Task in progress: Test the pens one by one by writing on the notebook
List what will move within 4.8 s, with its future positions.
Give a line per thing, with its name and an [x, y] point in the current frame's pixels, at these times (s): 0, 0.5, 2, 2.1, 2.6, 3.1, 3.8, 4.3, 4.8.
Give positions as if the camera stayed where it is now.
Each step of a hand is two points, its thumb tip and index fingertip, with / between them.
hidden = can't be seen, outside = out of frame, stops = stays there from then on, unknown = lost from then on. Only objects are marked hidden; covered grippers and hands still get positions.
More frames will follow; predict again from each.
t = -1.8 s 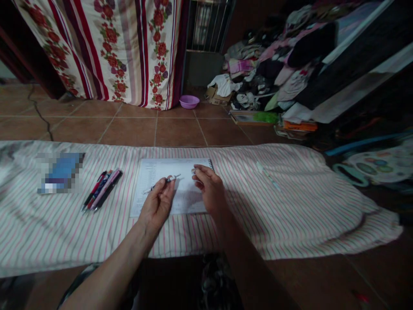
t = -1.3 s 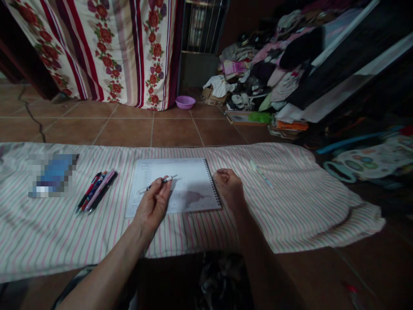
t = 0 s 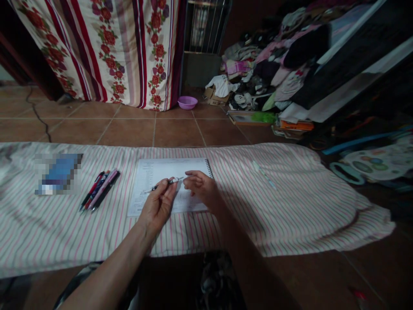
black pen barrel: [161, 185] [165, 184] [158, 195] [158, 195] [158, 196] [159, 195] [165, 194] stops
small pen spring: hidden [184, 176] [168, 187] [168, 188] [171, 185] [190, 181] [198, 184] [199, 185] hidden
left hand: [167, 184]/[165, 181] [171, 184]/[174, 186] [167, 195]/[170, 189] [167, 194]/[168, 191] [164, 193]/[166, 194] [164, 193]/[166, 193] [170, 193]/[171, 193] [172, 194]/[173, 193] [173, 193]/[174, 193]
right hand: [185, 182]/[186, 175] [179, 180]/[181, 178] [172, 188]/[168, 186] [171, 188]/[167, 186] [174, 186]/[170, 184] [193, 182]/[188, 181] [200, 187]/[195, 184] [201, 189]/[198, 182] [195, 186]/[190, 183]

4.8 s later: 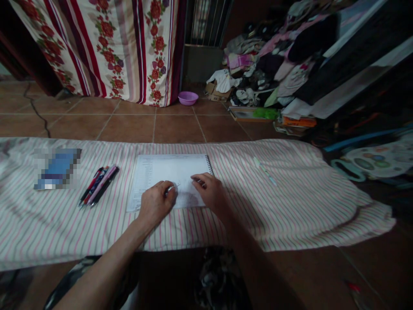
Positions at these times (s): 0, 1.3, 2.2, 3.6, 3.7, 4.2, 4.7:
black pen barrel: [166, 191] [152, 194] [148, 194] [161, 186] [161, 186] [159, 187] [161, 178]
left hand: [173, 189]/[174, 188] [171, 191]/[172, 189] [167, 190]/[166, 187] [167, 190]/[168, 169] [166, 190]/[168, 173] [158, 186]/[163, 181] [152, 180]/[148, 169]
right hand: [194, 182]/[190, 179] [192, 183]/[187, 185] [199, 187]/[196, 186] [170, 190]/[166, 186] [172, 187]/[168, 184] [161, 191]/[156, 187] [173, 180]/[171, 176]

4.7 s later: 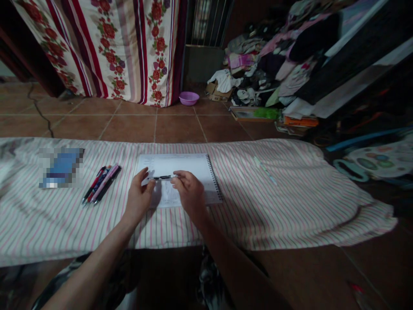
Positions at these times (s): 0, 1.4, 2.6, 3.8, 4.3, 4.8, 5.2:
thin white ink refill: hidden hidden [182, 181] [189, 181] [185, 182] [187, 183] [194, 182]
left hand: [154, 179]/[149, 168] [162, 186]/[165, 180] [165, 183]/[166, 180] [155, 185]/[165, 178] [162, 184]/[168, 182] [169, 183]/[174, 178] [182, 187]/[184, 184]
right hand: [174, 179]/[173, 175] [175, 187]/[173, 184] [197, 188]/[196, 188] [203, 182]/[201, 184] [201, 187]/[198, 187] [203, 181]/[198, 181] [207, 174]/[204, 175]

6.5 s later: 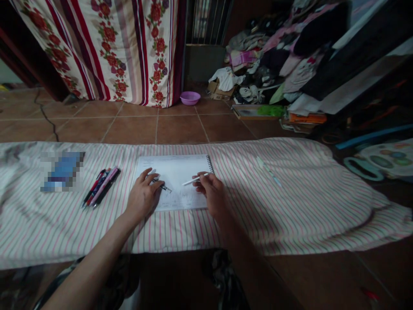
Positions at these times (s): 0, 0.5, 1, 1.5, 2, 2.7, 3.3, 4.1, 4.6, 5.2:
left hand: [158, 187]/[165, 184] [159, 182]/[162, 180] [165, 186]/[166, 185] [168, 186]/[170, 185] [169, 186]/[170, 185] [169, 187]/[171, 184] [168, 187]/[171, 184] [172, 189]/[176, 186] [166, 185]/[170, 183] [167, 184]/[171, 183]
right hand: [200, 174]/[198, 176] [203, 172]/[202, 172] [205, 172]/[203, 173] [200, 173]/[198, 175] [199, 173]/[197, 175] [195, 175]/[192, 178] [193, 176]/[190, 177] [198, 172]/[194, 172] [205, 171]/[200, 173] [200, 172]/[196, 174]

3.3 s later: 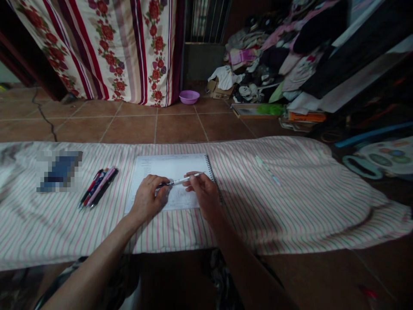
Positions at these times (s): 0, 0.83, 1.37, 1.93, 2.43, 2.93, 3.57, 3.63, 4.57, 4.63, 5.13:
right hand: [191, 175]/[188, 176] [196, 171]/[192, 172] [203, 170]/[198, 172] [198, 171]/[194, 173] [190, 175]/[193, 171] [188, 176]/[186, 175] [188, 175]/[185, 172] [188, 175]/[185, 173] [198, 184]/[197, 183] [198, 183]/[197, 183] [198, 179]/[195, 177]

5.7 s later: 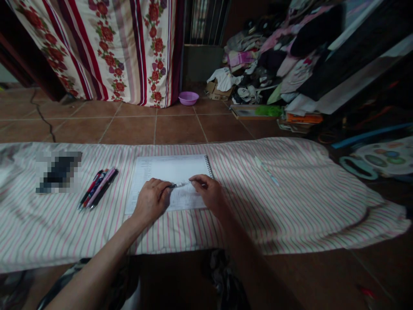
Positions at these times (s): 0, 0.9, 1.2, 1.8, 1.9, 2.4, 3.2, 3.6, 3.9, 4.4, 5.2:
right hand: [194, 182]/[189, 181] [194, 182]/[189, 182] [193, 183]/[189, 183] [192, 183]/[187, 182] [192, 183]/[187, 183] [190, 184]/[185, 183] [187, 185]/[185, 181] [198, 182]/[195, 179] [227, 178]/[224, 176] [221, 182]/[218, 179] [217, 178]/[215, 175]

